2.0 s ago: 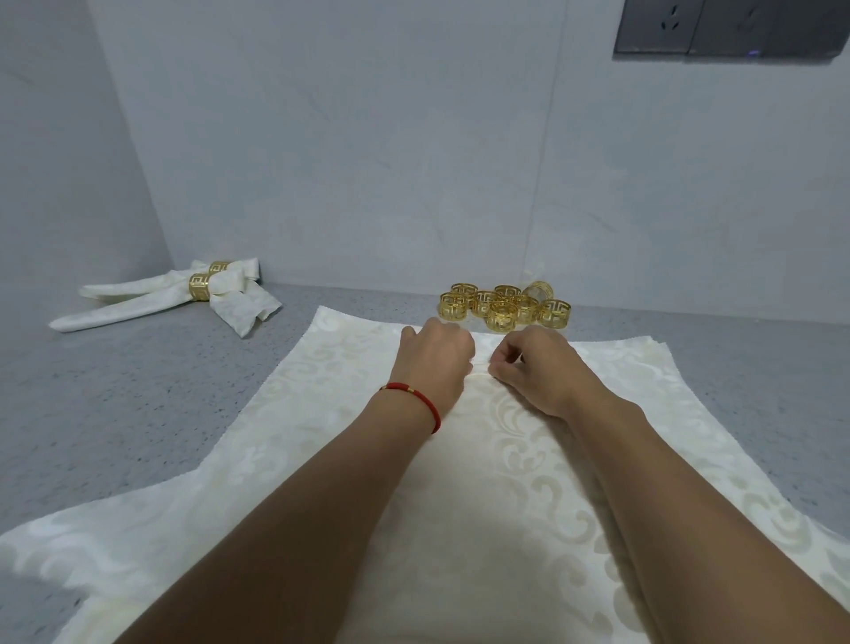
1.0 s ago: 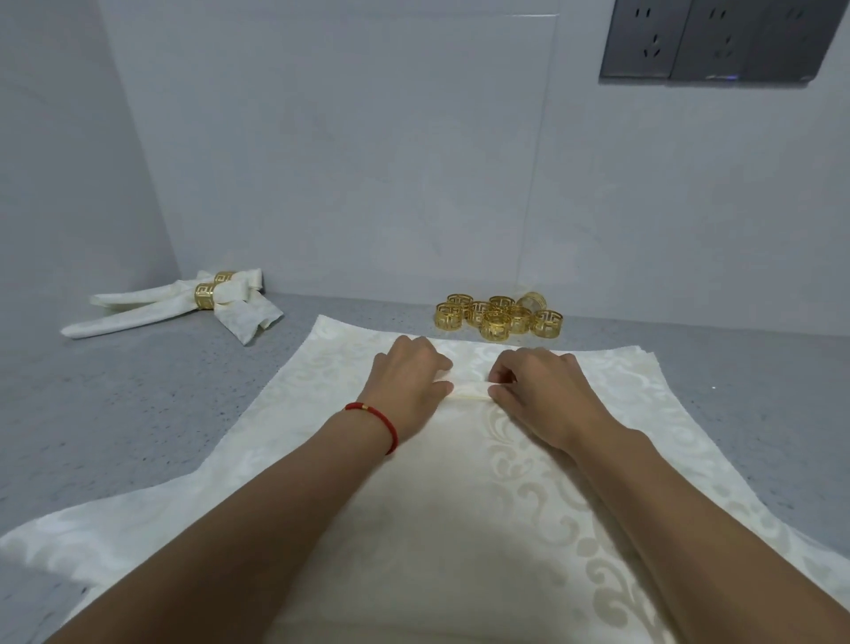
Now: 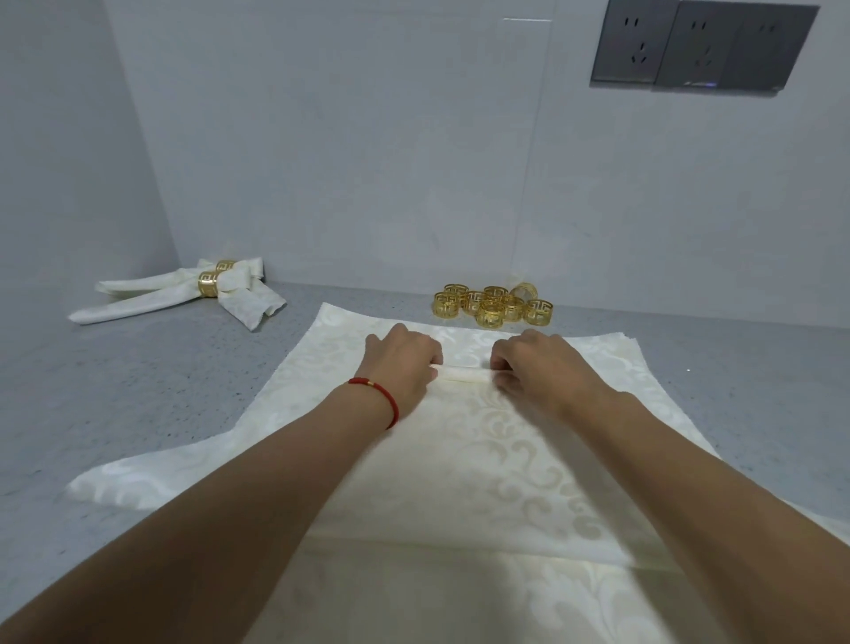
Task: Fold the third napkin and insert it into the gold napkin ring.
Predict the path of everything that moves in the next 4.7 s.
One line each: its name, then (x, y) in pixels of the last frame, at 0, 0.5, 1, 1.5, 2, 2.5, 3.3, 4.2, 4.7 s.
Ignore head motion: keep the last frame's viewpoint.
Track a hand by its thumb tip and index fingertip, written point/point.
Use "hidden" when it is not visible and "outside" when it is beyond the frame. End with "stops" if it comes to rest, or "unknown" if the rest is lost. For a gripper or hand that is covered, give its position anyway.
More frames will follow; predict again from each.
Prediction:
cream patterned napkin: (465, 465) (462, 466) (467, 471) (472, 469) (474, 475) (476, 484) (480, 499) (477, 510) (487, 546)
left hand: (422, 360)/(433, 373) (419, 360)/(436, 366) (396, 382)/(427, 391) (416, 380)/(421, 392) (407, 391)/(420, 408) (386, 422)/(419, 422) (382, 444)/(415, 445) (391, 466)/(408, 457) (329, 577)/(369, 572)
right hand: (503, 366)/(499, 370) (510, 377)/(505, 382) (534, 402)/(518, 404) (522, 391)/(521, 396) (528, 405)/(526, 404) (566, 453)/(544, 445) (565, 496)/(554, 473) (569, 482)/(541, 462) (621, 585)/(601, 571)

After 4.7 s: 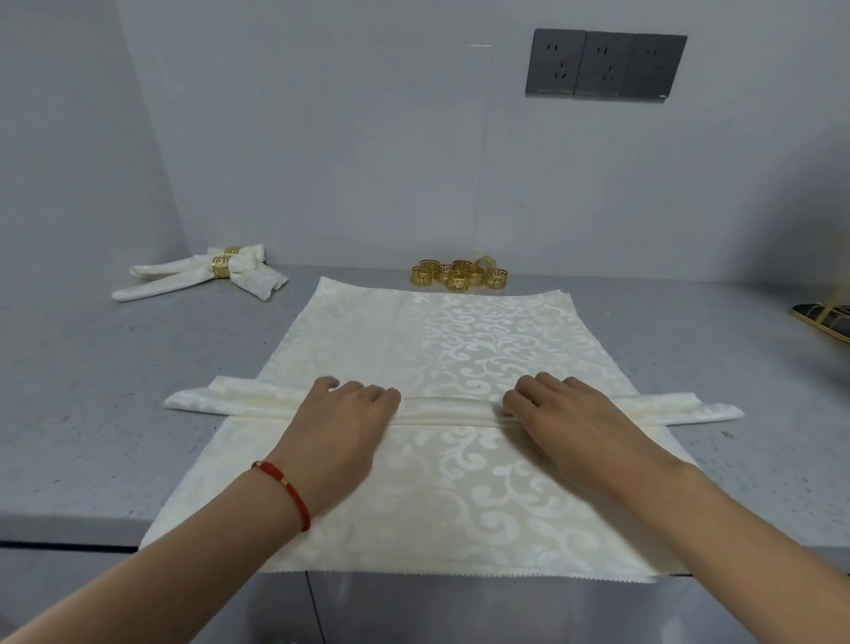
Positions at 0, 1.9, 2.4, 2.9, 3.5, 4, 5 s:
cream patterned napkin: (452, 410) (400, 415) (475, 415) (457, 405) (412, 385) (388, 385) (388, 367)
left hand: (350, 437)/(377, 426) (403, 400)/(412, 396) (429, 407)/(434, 405) (402, 391)/(408, 388) (358, 385)/(361, 379) (356, 382)/(362, 380) (380, 371)/(377, 365)
right hand: (537, 429)/(524, 421) (409, 407)/(429, 360) (483, 375)/(466, 377) (479, 389)/(503, 385) (448, 365)/(430, 374) (408, 371)/(435, 373) (398, 368)/(381, 345)

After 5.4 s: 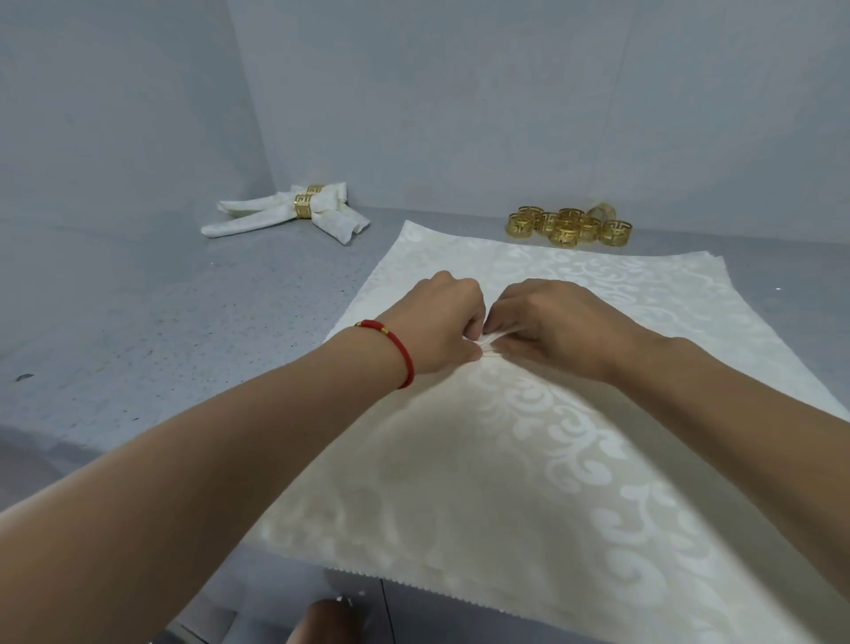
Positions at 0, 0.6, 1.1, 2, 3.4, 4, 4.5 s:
cream patterned napkin: (486, 343) (488, 279) (492, 276) (489, 250) (501, 288) (498, 298) (497, 302)
gold napkin ring: (564, 235) (564, 235) (563, 224) (581, 251) (529, 286) (521, 292) (519, 295)
left hand: (478, 347)/(471, 337) (439, 277)/(444, 282) (434, 310)/(446, 292) (435, 275)/(437, 277) (461, 297)/(457, 308) (462, 307)/(468, 309) (460, 316)/(467, 310)
right hand: (498, 342)/(484, 334) (582, 252)/(569, 252) (567, 219)/(564, 223) (590, 257)/(589, 234) (536, 305)/(536, 272) (531, 309)/(526, 275) (528, 314)/(524, 280)

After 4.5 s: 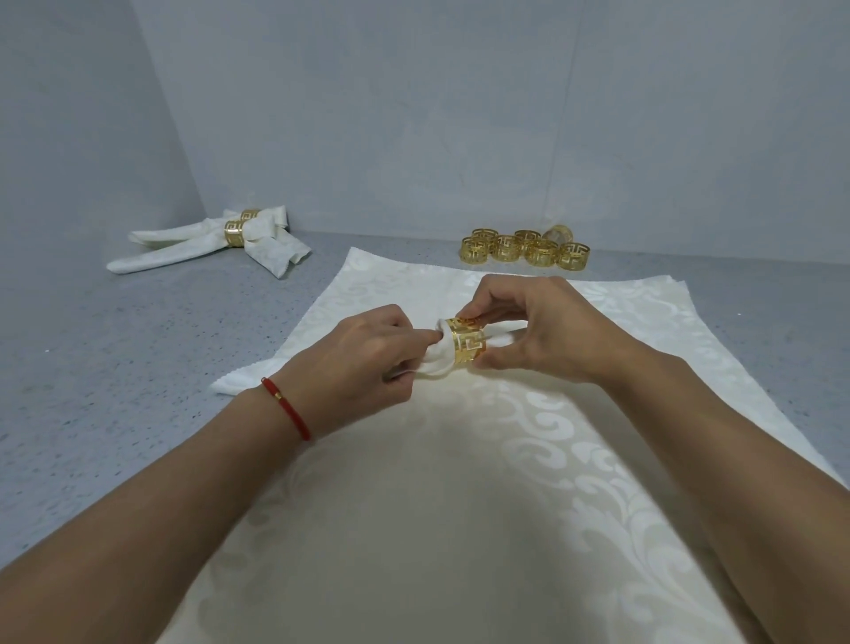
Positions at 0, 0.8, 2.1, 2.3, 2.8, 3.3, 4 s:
cream patterned napkin: (441, 349) (440, 341) (457, 337) (456, 343) (441, 322) (450, 338) (429, 354)
gold napkin ring: (466, 341) (469, 337) (431, 326) (431, 329) (409, 323) (428, 334) (428, 349)
left hand: (399, 367)/(407, 361) (405, 358)/(417, 350) (453, 345)/(443, 319) (452, 348)/(438, 336) (427, 341)/(417, 307) (414, 339)/(410, 313) (385, 312)/(368, 329)
right hand: (477, 363)/(470, 325) (478, 367)/(471, 321) (451, 324)/(456, 330) (448, 327)/(455, 341) (482, 317)/(487, 334) (470, 311)/(517, 339) (459, 311)/(482, 311)

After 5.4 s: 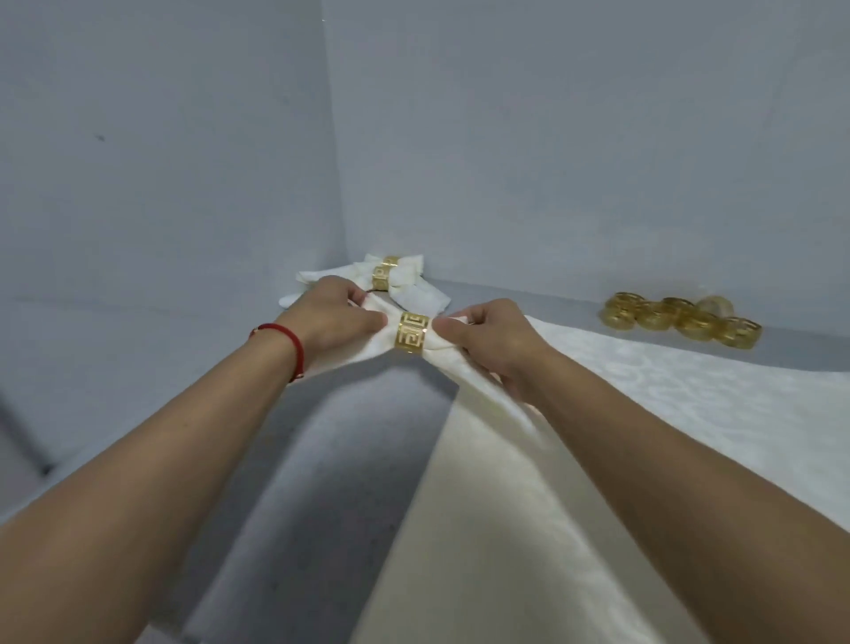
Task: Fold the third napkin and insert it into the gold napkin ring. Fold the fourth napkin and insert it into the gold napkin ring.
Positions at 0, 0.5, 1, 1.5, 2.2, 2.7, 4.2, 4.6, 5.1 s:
cream patterned napkin: (405, 335) (361, 296) (367, 290) stops
gold napkin ring: (412, 333) (368, 294) stops
cream patterned napkin: (571, 485) (571, 485) (571, 485) (571, 485) (612, 515) (648, 551) (588, 544) (547, 466) (517, 480)
left hand: (380, 315)/(373, 319) (326, 317)/(321, 291) (348, 324)/(356, 301) (515, 368)/(498, 392) (537, 390)/(550, 378) (753, 498)/(717, 454) (601, 590)/(516, 595) (540, 371)/(528, 372) (542, 378)/(535, 364)
right hand: (432, 320)/(442, 334) (385, 285)/(392, 281) (424, 267)/(429, 271) (787, 369)/(788, 372) outside outside (845, 632)/outside (666, 376)/(682, 386) (620, 379)/(618, 369)

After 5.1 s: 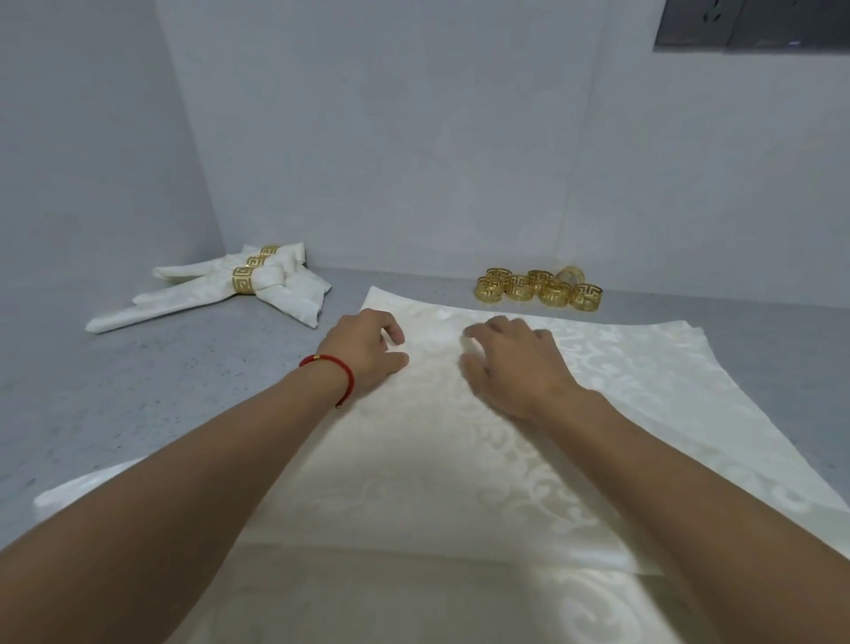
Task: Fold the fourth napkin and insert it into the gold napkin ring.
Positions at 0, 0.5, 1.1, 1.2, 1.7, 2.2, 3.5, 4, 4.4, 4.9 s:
cream patterned napkin: (425, 458) (447, 471) (438, 477) (439, 474) (462, 464) (462, 465) stops
left hand: (404, 356)/(398, 342) (441, 352)/(442, 351) (437, 353)/(435, 361) (439, 352)/(443, 342) (443, 299)/(440, 331) (461, 325)/(453, 331) (423, 338)/(458, 341) (443, 344)/(450, 342) (422, 356)/(447, 365) (422, 358)/(438, 363)
right hand: (470, 348)/(475, 339) (478, 349)/(483, 353) (474, 321)/(477, 332) (476, 321)/(477, 330) (479, 327)/(477, 330) (472, 331)/(474, 332) (498, 347)/(481, 347) (478, 354)/(484, 354) (501, 366)/(484, 366) (507, 370)/(497, 365)

